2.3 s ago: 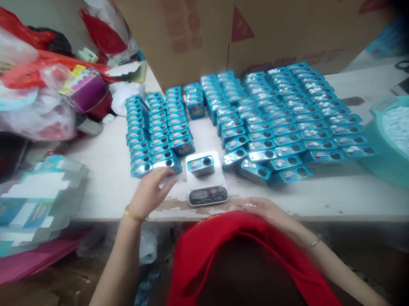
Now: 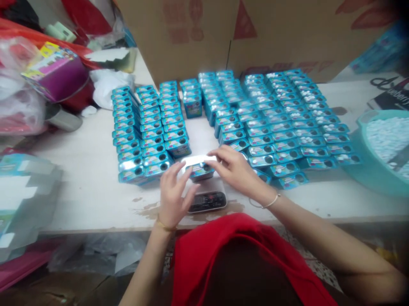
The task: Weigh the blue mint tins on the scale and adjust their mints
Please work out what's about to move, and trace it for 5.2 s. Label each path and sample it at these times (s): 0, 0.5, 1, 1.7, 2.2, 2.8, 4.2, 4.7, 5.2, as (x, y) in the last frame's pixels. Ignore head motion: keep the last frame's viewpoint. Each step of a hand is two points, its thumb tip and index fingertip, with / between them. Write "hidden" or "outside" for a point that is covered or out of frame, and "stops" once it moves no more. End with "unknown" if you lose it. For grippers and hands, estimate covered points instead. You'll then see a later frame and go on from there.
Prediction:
blue mint tin: (201, 172) (198, 163) (183, 147) (182, 151) stops
blue mint tin: (193, 105) (193, 105) (193, 105) (193, 105) (191, 100) (193, 118) (206, 184) stops
left hand: (196, 185)/(194, 169) (202, 167)/(201, 155) (185, 151)/(180, 139) (187, 156)/(186, 145) (193, 111)/(192, 102) (200, 120)/(194, 122) (183, 209)/(189, 204) (188, 208)/(187, 201) (180, 210)/(180, 202)
right hand: (210, 161)/(209, 159) (276, 160)/(269, 161) (224, 209)/(228, 211) (234, 219)/(232, 224) (229, 217)/(232, 227) unknown

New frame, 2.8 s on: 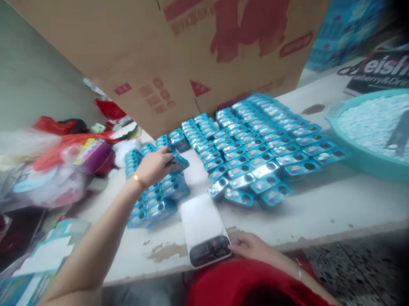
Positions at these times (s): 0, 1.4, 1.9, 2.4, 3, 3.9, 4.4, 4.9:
blue mint tin: (177, 162) (195, 218) stops
left hand: (177, 165)/(174, 167) (184, 248)/(191, 242) (188, 247)/(190, 238) (182, 250)/(183, 241) (184, 250)/(184, 243) stops

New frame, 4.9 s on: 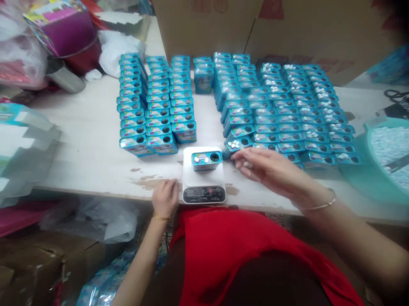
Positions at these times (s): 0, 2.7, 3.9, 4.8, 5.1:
blue mint tin: (204, 78) (203, 60) (201, 159) stops
left hand: (176, 185)/(177, 180) (210, 55)/(209, 56) (192, 205)/(181, 176) (192, 166)/(194, 153) (195, 163)/(194, 159)
right hand: (240, 155)/(234, 159) (246, 182)/(239, 189) (243, 190)/(239, 196) (220, 158)/(220, 170) (205, 173)/(200, 178)

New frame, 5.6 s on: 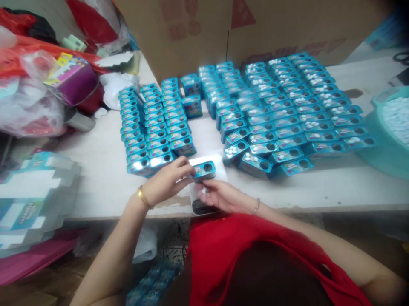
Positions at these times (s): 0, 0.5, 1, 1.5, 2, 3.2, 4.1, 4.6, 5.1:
blue mint tin: (201, 171) (200, 170) (202, 171) (215, 179) (202, 170) (203, 172) (196, 103) (191, 100) (191, 100)
left hand: (193, 178)/(195, 177) (201, 183)/(195, 157) (207, 179)/(200, 165) (208, 185)/(216, 181) (205, 177)/(196, 164) (185, 178)/(181, 165) (195, 112)/(194, 101) (192, 82)/(190, 77) (187, 70)/(187, 71)
right hand: (202, 182)/(198, 186) (215, 181)/(209, 184) (227, 179)/(221, 182) (223, 175)/(219, 175) (233, 180)/(226, 178) (243, 192)/(241, 195) (232, 184)/(227, 191) unknown

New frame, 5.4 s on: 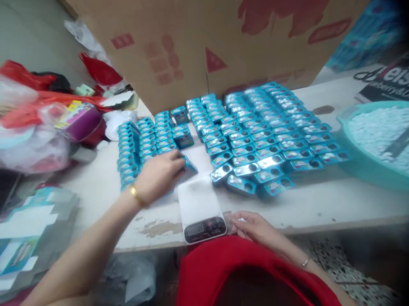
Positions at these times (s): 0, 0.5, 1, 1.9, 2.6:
blue mint tin: (186, 167) (193, 197) stops
left hand: (187, 168)/(180, 170) (184, 202)/(181, 190) (164, 219)/(163, 217) (165, 217)/(166, 215) (166, 215)/(166, 212)
right hand: (232, 218)/(231, 225) (240, 231)/(237, 227) (224, 219)/(228, 218) (195, 192)/(190, 194) (217, 211)/(223, 213)

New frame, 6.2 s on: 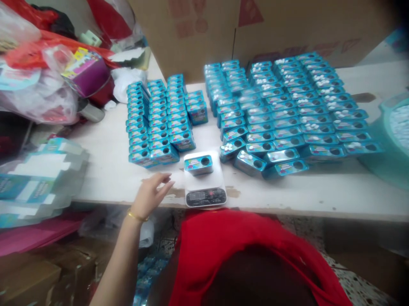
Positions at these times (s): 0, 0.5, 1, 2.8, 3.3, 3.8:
left hand: (173, 183)/(171, 176) (175, 185)/(174, 177) (173, 191)/(173, 185) (172, 186)/(172, 180) stops

